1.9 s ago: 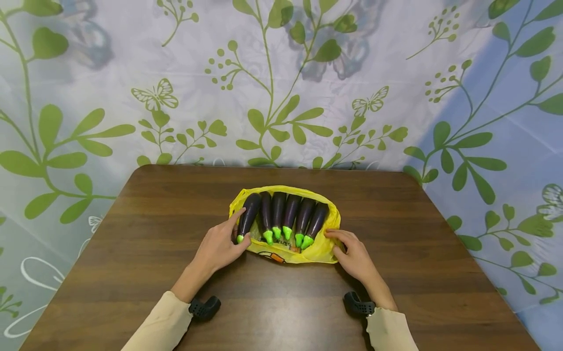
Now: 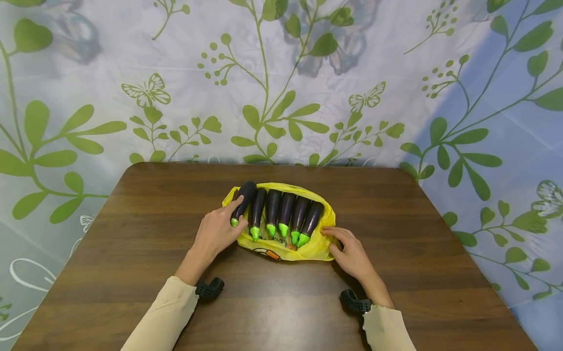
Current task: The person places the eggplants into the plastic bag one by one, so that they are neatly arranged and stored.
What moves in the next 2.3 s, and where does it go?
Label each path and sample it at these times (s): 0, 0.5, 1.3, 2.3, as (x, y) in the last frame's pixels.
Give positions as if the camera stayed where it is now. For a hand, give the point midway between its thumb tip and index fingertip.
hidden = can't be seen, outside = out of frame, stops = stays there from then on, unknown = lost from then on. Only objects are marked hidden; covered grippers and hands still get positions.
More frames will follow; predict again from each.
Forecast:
purple eggplant with green stem: (244, 201) (244, 203) (245, 202) (252, 217)
left hand: (246, 207) (248, 211) (250, 208) (257, 225)

